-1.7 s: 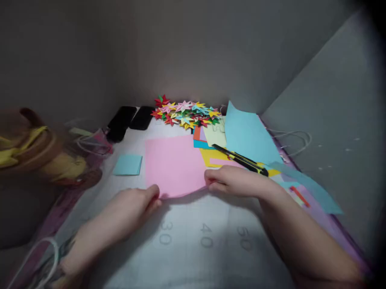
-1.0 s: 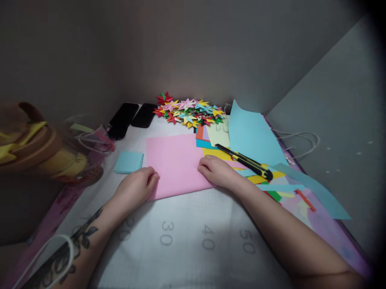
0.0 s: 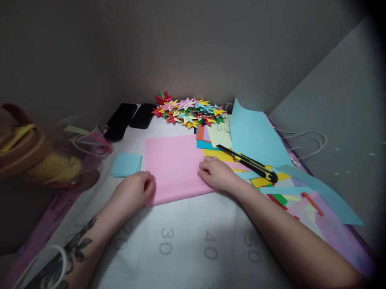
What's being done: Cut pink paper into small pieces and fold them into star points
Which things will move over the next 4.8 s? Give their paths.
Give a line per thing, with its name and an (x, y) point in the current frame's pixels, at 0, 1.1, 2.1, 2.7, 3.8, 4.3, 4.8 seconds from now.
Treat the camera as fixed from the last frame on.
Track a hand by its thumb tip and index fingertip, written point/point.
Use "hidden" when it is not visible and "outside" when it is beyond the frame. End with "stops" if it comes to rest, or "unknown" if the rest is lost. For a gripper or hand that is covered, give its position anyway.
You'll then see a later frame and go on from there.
left hand: (154, 181)/(151, 189) (163, 190)/(182, 182) (171, 178)/(186, 182) (168, 180)/(184, 182) (174, 188)/(183, 182) (146, 224)/(158, 207) (150, 212)/(153, 216)
right hand: (200, 171)/(204, 177) (214, 164)/(214, 163) (196, 202)/(187, 196) (163, 224)/(148, 208) (183, 234)/(181, 197) (210, 213)/(212, 191) (209, 199)/(208, 194)

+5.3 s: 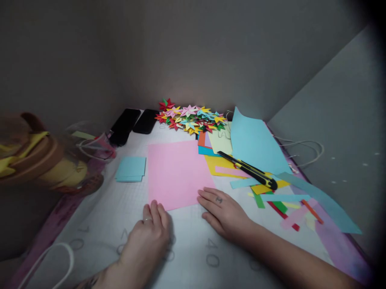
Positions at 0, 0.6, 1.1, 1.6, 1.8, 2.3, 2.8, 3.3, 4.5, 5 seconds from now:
pink paper sheet: (179, 173) (176, 167) (177, 166) (177, 166) (177, 165) (175, 173) (178, 172) (179, 172) (180, 176) (175, 180)
left hand: (153, 223)/(161, 208) (163, 222)/(169, 212) (164, 218)/(171, 202) (163, 218)/(169, 201) (163, 218)/(169, 201) (172, 226)/(171, 201) (163, 227)/(170, 191) (169, 242)/(172, 205) (170, 242)/(154, 213) (167, 240)/(147, 216)
right hand: (205, 212)/(198, 201) (165, 188)/(171, 188) (164, 184)/(167, 188) (165, 185)/(167, 189) (164, 185)/(167, 189) (178, 196)/(171, 194) (162, 249)/(163, 204) (214, 218)/(216, 190) (207, 209)/(205, 183) (191, 228)/(184, 206)

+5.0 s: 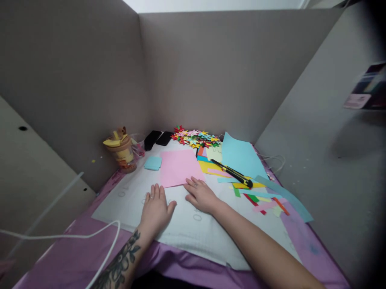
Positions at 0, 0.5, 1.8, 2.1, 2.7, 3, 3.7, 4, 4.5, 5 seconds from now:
pink paper sheet: (180, 167) (188, 162) (192, 166) (190, 172) (188, 175) (188, 174) (189, 173) (186, 170) (185, 176) (187, 172)
left hand: (171, 200)/(161, 187) (168, 201)/(165, 188) (179, 179)/(171, 173) (174, 181)/(171, 169) (156, 171)/(165, 154) (150, 166)/(164, 151) (164, 159)/(162, 146) (176, 191)/(183, 180) (160, 193)/(172, 187) (167, 182)/(164, 190)
right hand: (187, 197)/(184, 186) (213, 177)/(209, 169) (192, 197)/(199, 178) (196, 192)/(189, 183) (197, 192)/(192, 189) (198, 192)/(191, 189) (198, 193)/(192, 186) (194, 189)/(187, 184) (211, 195)/(199, 188) (207, 183)/(211, 190)

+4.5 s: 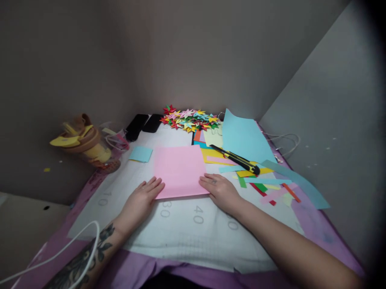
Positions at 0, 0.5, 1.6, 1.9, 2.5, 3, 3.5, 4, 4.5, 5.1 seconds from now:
pink paper sheet: (179, 170) (182, 166) stops
left hand: (151, 195)/(165, 185) (158, 182)/(155, 190) (160, 172)/(156, 177) (159, 172)/(155, 177) (160, 174)/(158, 176) (158, 177)/(156, 184) (159, 173)/(155, 180) stops
right hand: (212, 190)/(198, 183) (207, 177)/(211, 184) (206, 169)/(208, 173) (206, 170)/(207, 171) (205, 176)/(207, 174) (206, 174)/(209, 181) (207, 171)/(209, 177) stops

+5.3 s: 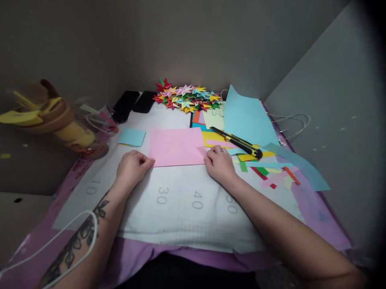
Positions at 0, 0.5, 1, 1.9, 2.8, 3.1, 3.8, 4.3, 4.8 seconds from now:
left hand: (152, 159)/(148, 166) (153, 160)/(147, 166) (153, 160)/(162, 155) (162, 168)/(177, 167) (138, 177)/(144, 173) (184, 172)/(188, 159) (158, 172)/(157, 153) (160, 170)/(157, 152) (170, 166)/(169, 147)
right hand: (207, 157)/(205, 160) (207, 157)/(205, 160) (198, 163)/(185, 160) (192, 167)/(177, 166) (215, 170)/(205, 163) (214, 170)/(205, 163) (157, 169)/(158, 150) (181, 167)/(189, 147) (183, 158)/(191, 138)

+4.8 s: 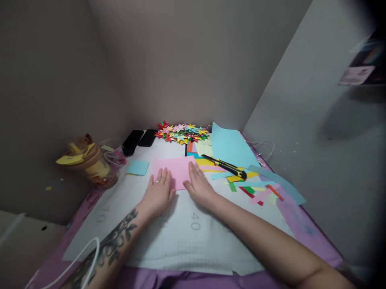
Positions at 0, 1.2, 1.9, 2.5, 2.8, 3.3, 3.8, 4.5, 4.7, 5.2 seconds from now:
pink paper sheet: (175, 172) (175, 174) (190, 141) (179, 167) (174, 178) (174, 181) (174, 175) stops
left hand: (172, 190)/(170, 174) (159, 197)/(157, 181) (163, 187)/(147, 171) (161, 184)/(164, 171) (154, 193)/(160, 189) (154, 196)/(161, 191) (153, 182)/(151, 188) stops
right hand: (182, 182)/(187, 165) (170, 215)/(169, 194) (208, 167)/(202, 154) (192, 176)/(180, 171) (193, 195)/(189, 178) (199, 188)/(189, 184) (194, 173)/(199, 179) stops

